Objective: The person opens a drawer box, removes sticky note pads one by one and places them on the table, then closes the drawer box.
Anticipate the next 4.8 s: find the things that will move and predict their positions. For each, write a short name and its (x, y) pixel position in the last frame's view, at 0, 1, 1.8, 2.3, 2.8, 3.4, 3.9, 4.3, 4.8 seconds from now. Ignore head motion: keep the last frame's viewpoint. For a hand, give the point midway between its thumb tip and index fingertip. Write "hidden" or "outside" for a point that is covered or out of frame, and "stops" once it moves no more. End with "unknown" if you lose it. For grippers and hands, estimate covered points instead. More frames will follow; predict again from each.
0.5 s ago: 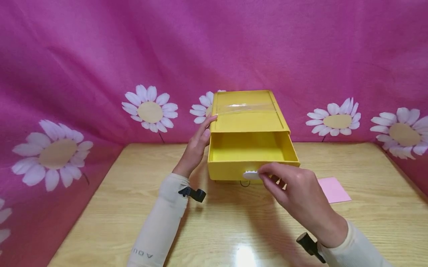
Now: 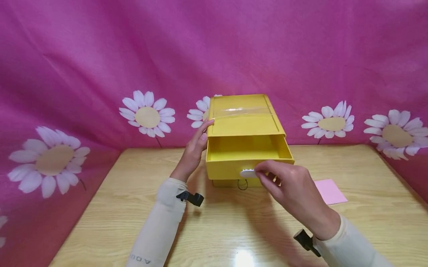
yellow drawer with white tab: (249, 168) (247, 159) (246, 154) (246, 152) (246, 151) stops
right hand: (258, 173) (256, 163) (254, 157) (254, 155) (253, 154) (253, 151) stops

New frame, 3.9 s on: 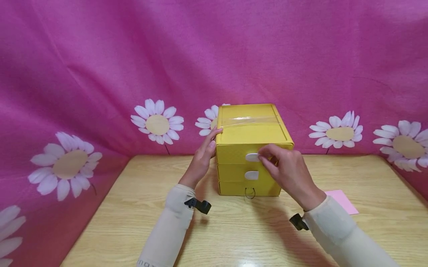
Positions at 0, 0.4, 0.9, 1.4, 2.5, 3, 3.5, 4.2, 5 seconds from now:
right hand: (260, 157) (261, 157) (261, 156) (261, 156) (262, 167) (260, 171) (259, 171) (258, 173) (258, 175)

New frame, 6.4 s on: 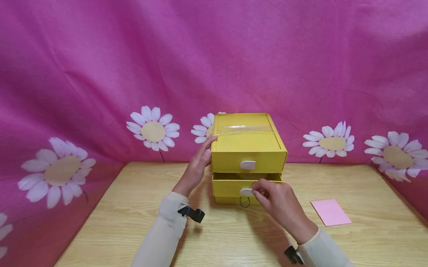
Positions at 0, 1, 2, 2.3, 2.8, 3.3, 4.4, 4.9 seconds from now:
yellow drawer with white tab: (247, 189) (248, 194) (248, 199) (248, 200) (248, 203) (248, 205) (249, 211) (249, 214)
right hand: (254, 189) (254, 196) (254, 201) (255, 202) (255, 205) (256, 207) (257, 213) (258, 216)

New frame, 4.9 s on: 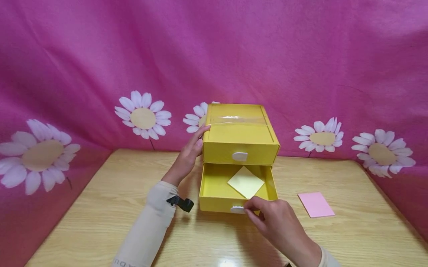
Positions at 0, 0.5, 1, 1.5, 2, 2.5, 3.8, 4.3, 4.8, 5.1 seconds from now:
pale yellow sticky note pad: (246, 182) (246, 182) (246, 182) (246, 182) (246, 182) (246, 182) (246, 182) (246, 182) (244, 197) (244, 196)
right hand: (248, 208) (247, 211) (248, 214) (247, 216) (247, 215) (250, 211) (244, 185) (247, 191) stops

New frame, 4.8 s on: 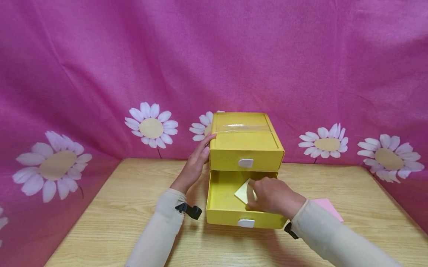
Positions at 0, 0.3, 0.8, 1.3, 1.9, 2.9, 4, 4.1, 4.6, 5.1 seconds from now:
pale yellow sticky note pad: (251, 194) (251, 194) (250, 194) (249, 192) (248, 190) (255, 186) (284, 192) (287, 193) (302, 198) (304, 199)
right hand: (253, 199) (252, 198) (252, 198) (253, 199) (250, 197) (257, 193) (283, 192) (286, 192) (297, 195) (299, 196)

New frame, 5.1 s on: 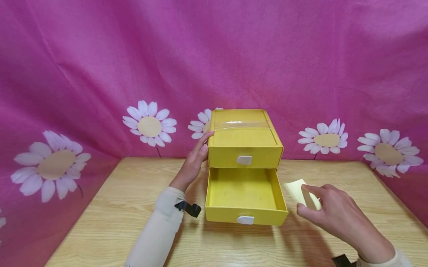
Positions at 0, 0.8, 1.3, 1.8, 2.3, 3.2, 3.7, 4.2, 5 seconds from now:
pale yellow sticky note pad: (303, 196) (301, 199) (300, 202) (300, 208) (298, 211) (299, 217) (299, 216) (300, 214) (299, 212)
right hand: (298, 193) (297, 195) (295, 200) (294, 210) (295, 216) (299, 222) (300, 223) (299, 222) (295, 218)

